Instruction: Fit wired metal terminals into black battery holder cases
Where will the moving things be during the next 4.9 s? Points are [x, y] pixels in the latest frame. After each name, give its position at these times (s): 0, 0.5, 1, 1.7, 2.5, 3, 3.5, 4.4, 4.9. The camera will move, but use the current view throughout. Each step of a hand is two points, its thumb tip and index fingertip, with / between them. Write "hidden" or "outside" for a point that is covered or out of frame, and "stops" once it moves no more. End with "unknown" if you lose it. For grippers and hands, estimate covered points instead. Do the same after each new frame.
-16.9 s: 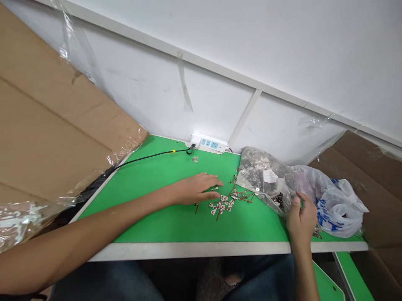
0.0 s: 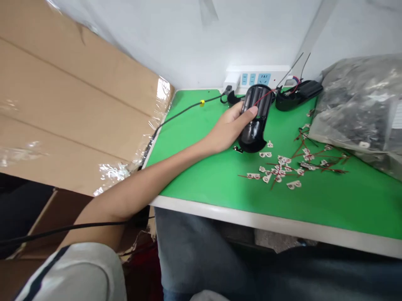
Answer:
black battery holder case: [256, 118] [257, 121] [254, 117] [253, 119] [243, 105] [261, 131] [261, 135] [261, 132] [267, 135]
metal terminal with red wire: hidden hidden hidden hidden [277, 152] [279, 150] [296, 137] [287, 127] [288, 125]
left hand: [261, 108]/[260, 116] [263, 107]/[262, 112] [263, 109]/[260, 108] [259, 108]/[261, 105] [252, 112]/[252, 93] [248, 130]/[274, 114] [252, 130]/[268, 119] [249, 131]/[262, 114] [247, 130]/[268, 116]

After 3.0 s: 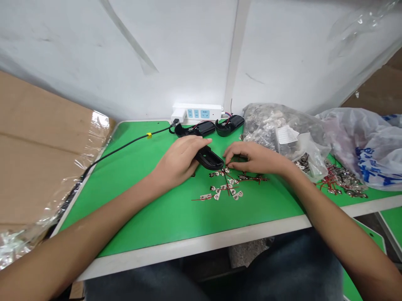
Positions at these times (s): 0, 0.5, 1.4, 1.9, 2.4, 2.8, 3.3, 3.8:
black battery holder case: [207, 157] [210, 159] [209, 157] [214, 159] stops
metal terminal with red wire: [225, 170] [233, 158] [224, 152] [225, 150] [220, 156] [219, 152] [226, 159] [229, 162]
right hand: [232, 166]/[228, 167] [236, 157]/[234, 156] [228, 149]/[229, 147] [230, 151]/[231, 149] [224, 156]/[222, 155] [224, 153]/[225, 150] [228, 143]/[227, 140] [228, 144]/[228, 142]

